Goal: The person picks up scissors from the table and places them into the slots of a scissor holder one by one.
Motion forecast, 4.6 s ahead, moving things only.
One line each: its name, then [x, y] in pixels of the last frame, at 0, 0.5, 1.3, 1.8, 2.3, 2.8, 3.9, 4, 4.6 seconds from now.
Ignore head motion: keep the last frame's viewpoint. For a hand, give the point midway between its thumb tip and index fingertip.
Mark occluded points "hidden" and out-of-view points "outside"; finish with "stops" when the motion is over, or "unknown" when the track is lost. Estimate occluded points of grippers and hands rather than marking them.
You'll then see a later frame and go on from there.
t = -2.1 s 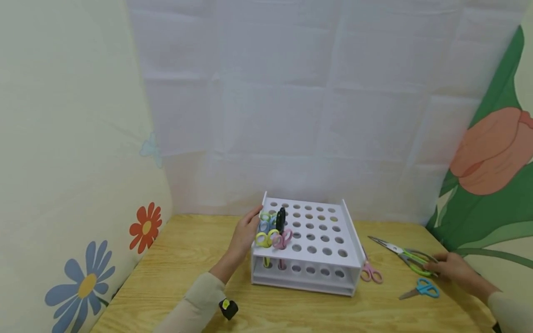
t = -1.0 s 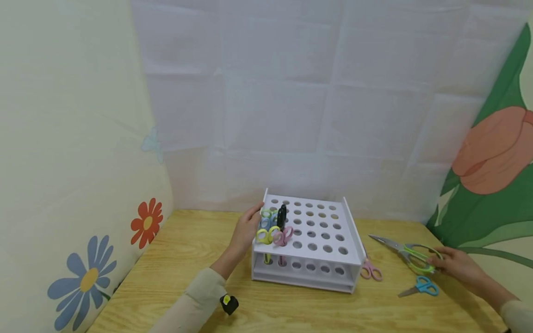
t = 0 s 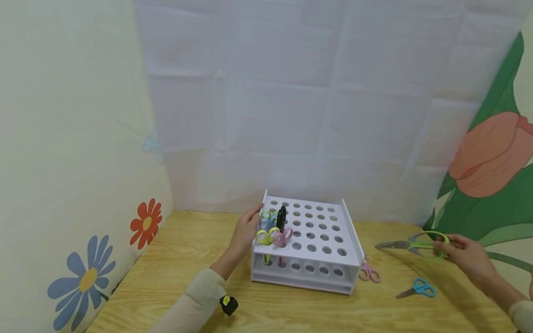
large green and gray scissors: [414, 245] [417, 243] [418, 238] [415, 232] [390, 222] [353, 216] [311, 225] [307, 228] [300, 232]
right hand: [427, 240] [428, 231] [428, 219] [422, 208] [401, 196] [366, 194] [315, 204] [309, 207] [295, 211]

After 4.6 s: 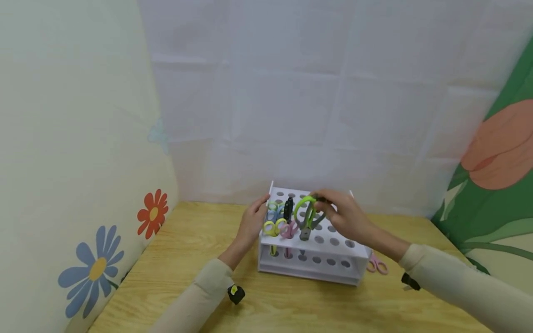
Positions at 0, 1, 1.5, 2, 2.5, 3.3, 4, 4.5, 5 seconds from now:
right hand: [303, 204] [300, 208] [298, 212] [313, 207] [340, 214] [374, 234] [394, 258] [415, 266] [416, 272]

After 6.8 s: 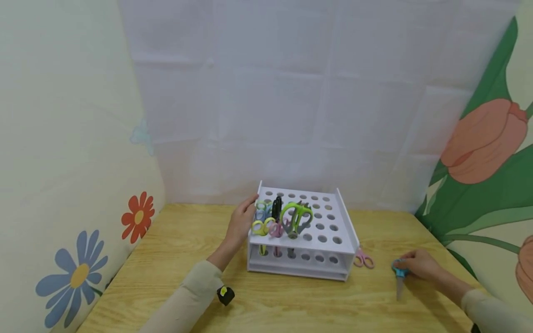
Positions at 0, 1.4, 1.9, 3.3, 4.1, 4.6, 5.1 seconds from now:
small blue scissors: hidden [394, 243] [385, 222] [332, 202] [310, 207] [307, 218] [305, 222]

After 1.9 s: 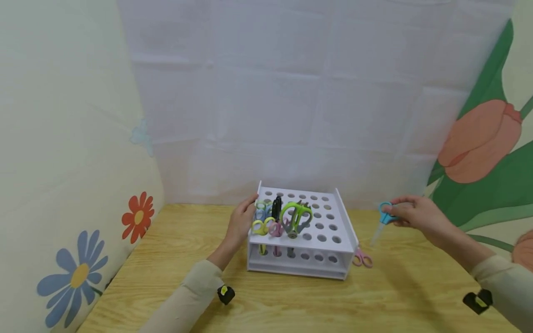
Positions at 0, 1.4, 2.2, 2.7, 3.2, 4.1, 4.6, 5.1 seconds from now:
small blue scissors: [383, 221] [331, 202] [310, 207] [307, 218] [305, 221] stops
right hand: [377, 205] [330, 188] [306, 202] [301, 213] [299, 213] [299, 217] [307, 215] [327, 214]

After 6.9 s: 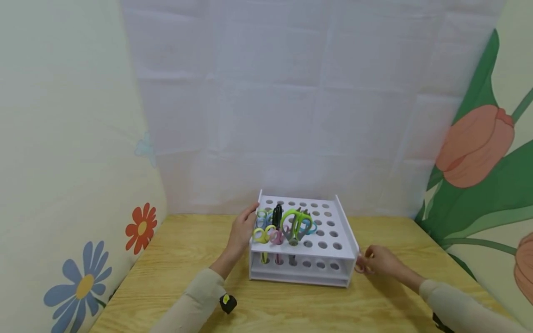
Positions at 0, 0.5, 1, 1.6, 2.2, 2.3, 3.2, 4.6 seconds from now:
small pink scissors: [361, 261] [361, 261] [362, 261] [362, 260] [362, 260] [361, 260] [364, 259] [377, 230]
right hand: [353, 259] [355, 263] [356, 267] [355, 262] [352, 260] [352, 260] [355, 257] [369, 219]

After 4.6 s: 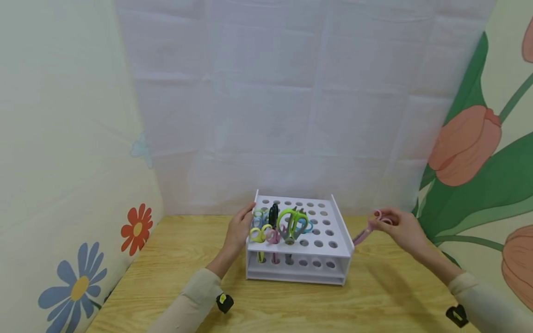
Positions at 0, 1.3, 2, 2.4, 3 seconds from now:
small pink scissors: [371, 228] [352, 203] [338, 211] [334, 214] [330, 224]
right hand: [364, 217] [349, 191] [330, 198] [323, 205] [319, 217]

